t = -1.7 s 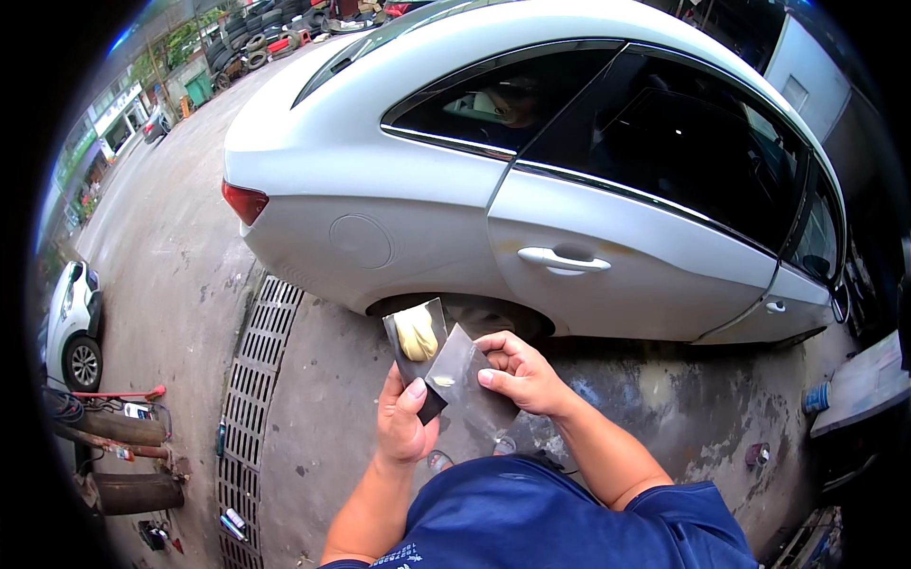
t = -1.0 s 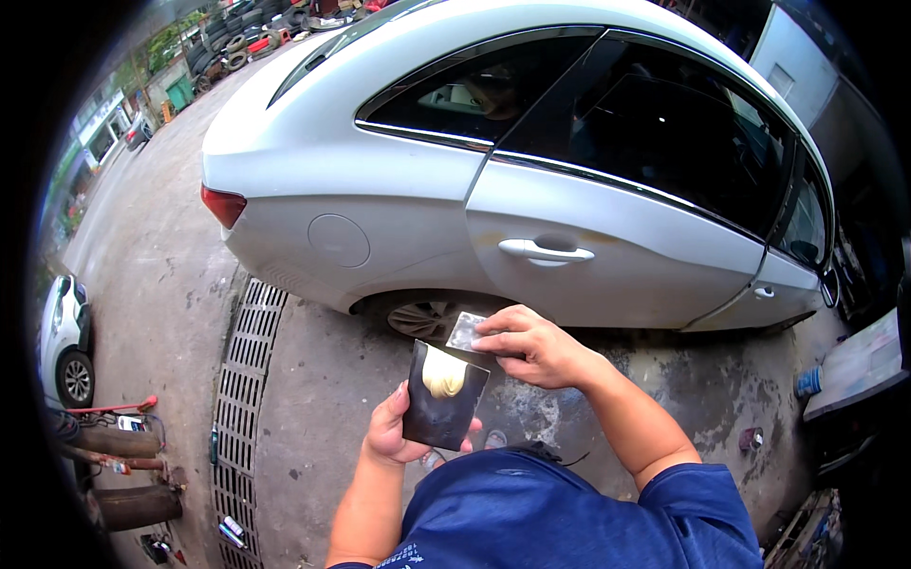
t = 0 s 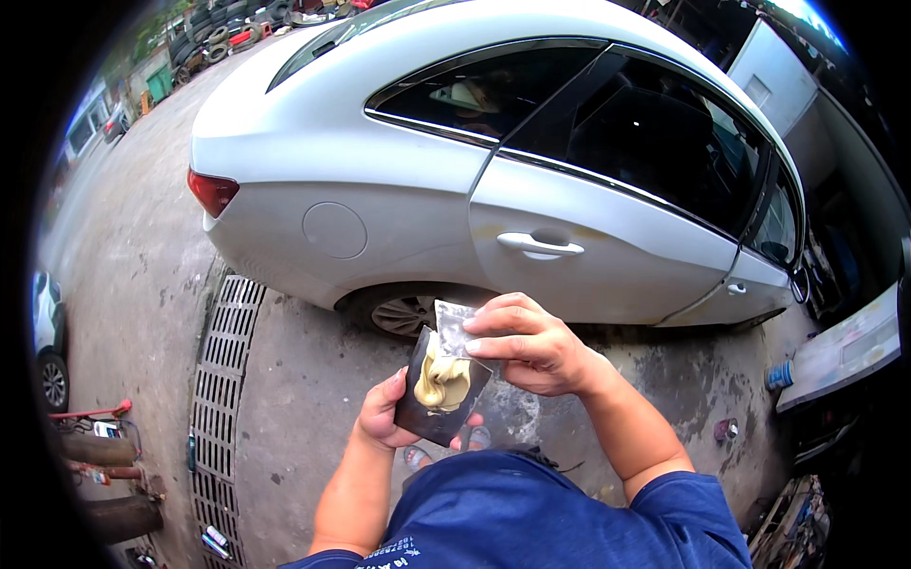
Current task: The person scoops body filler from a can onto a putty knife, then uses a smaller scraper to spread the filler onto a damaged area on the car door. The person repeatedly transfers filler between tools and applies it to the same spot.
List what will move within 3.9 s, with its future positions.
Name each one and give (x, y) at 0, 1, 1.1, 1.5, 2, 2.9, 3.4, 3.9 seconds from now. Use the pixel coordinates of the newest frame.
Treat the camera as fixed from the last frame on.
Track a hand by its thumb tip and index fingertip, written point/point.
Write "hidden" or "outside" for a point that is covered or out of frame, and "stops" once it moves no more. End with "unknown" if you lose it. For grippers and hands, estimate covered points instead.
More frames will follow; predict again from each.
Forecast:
large metal putty knife with filler: (440, 390) (416, 337) (416, 326) (394, 259) (319, 235) (414, 239) (421, 263) (424, 214)
smaller metal scraper: (463, 330) (441, 292) (449, 282) (458, 258) (369, 273) (433, 301) (463, 242) (472, 225)
left hand: (390, 367)/(453, 355) (369, 319)/(428, 311) (365, 304)/(426, 297) (386, 268)/(381, 240) (310, 246)/(317, 219) (394, 255)/(426, 235) (407, 229)/(447, 262) (413, 187)/(443, 220)
right hand: (513, 357)/(478, 349) (486, 320)/(448, 305) (490, 301)/(456, 288) (470, 278)/(476, 243) (388, 301)/(382, 271) (442, 305)/(458, 285) (472, 280)/(470, 244) (444, 246)/(468, 224)

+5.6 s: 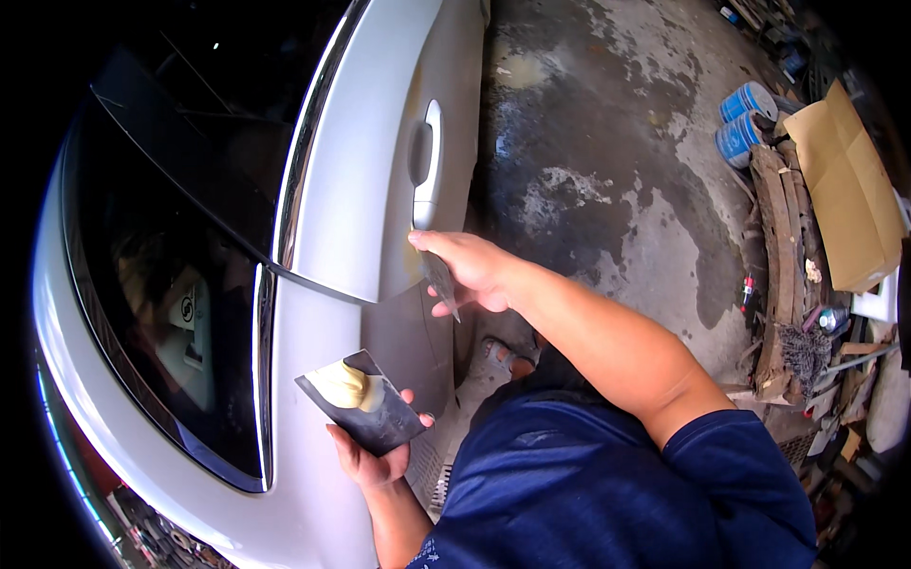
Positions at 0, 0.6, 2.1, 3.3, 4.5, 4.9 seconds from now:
smaller metal scraper: (438, 277) (418, 293) (431, 280) (417, 296) (447, 288) (441, 279)
left hand: (325, 429)/(345, 377) (321, 419)/(341, 367) (328, 434)/(349, 383) (329, 439)/(348, 390) (376, 438)/(342, 398) (370, 437)/(339, 397)
right hand: (414, 234)/(410, 261) (412, 287)/(413, 266) (434, 301)/(433, 262) (414, 324)/(417, 280) (425, 250)/(422, 252) (414, 238)/(414, 251)

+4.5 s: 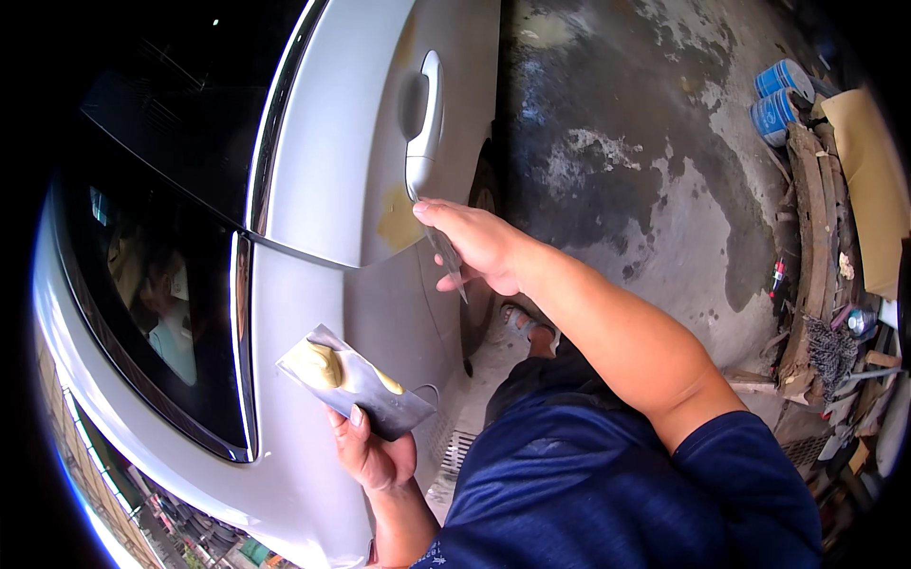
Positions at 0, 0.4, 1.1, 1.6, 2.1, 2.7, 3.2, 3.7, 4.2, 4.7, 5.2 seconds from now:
large metal putty knife with filler: (356, 381) (348, 381) (350, 377) (350, 382) (359, 386) (358, 382) (361, 381) (374, 359) (370, 359) (367, 353) (350, 363)
smaller metal scraper: (444, 252) (437, 242) (398, 262) (420, 248) (407, 241) (419, 251) (412, 243) (456, 250) (443, 218) (443, 266) (476, 317)
left hand: (358, 417)/(326, 372) (353, 416)/(323, 372) (346, 408)/(324, 366) (350, 414)/(325, 372) (361, 419)/(331, 376) (362, 414)/(331, 372) (362, 410)/(334, 370) (378, 391)/(347, 349) (373, 391)/(339, 348) (371, 383)/(341, 342) (358, 397)/(322, 357)
right hand: (414, 210)/(420, 212) (402, 196)/(411, 211) (397, 291)/(401, 245) (438, 290)/(411, 252) (432, 265)/(395, 254) (446, 284)/(414, 261) (439, 269)/(403, 252) (474, 291)/(446, 254) (454, 250)/(443, 208) (459, 303)/(442, 260) (493, 348)/(471, 311)

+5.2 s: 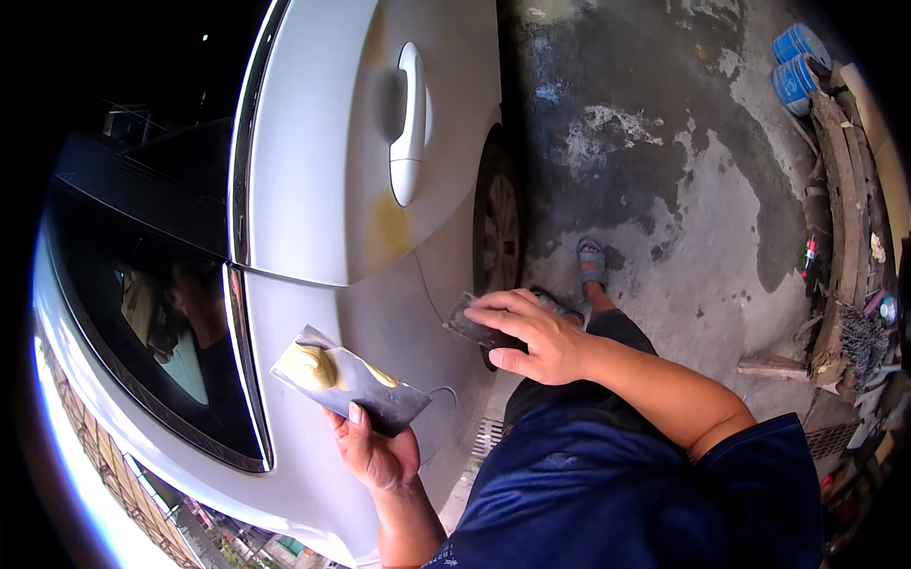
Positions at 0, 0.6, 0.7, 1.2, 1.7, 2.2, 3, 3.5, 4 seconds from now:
large metal putty knife with filler: (350, 380) (417, 361) (487, 330) (545, 171) (591, 48) (607, 103) (542, 31) (468, 161) (586, 207)
smaller metal scraper: (480, 324) (595, 343) (620, 344) (708, 157) outside outside outside outside outside
left hand: (358, 414)/(324, 374) (420, 394)/(392, 340) (483, 363)/(461, 304) (631, 216)/(517, 165) (598, 115)/(570, 49) (579, 107)/(519, 63) (608, 38)/(512, 32) (529, 190)/(444, 181) (627, 208)/(571, 228)
right hand: (499, 357)/(474, 318) (616, 337)/(563, 318) (641, 332)/(586, 315) (730, 137)/(677, 103) outside outside outside outside outside

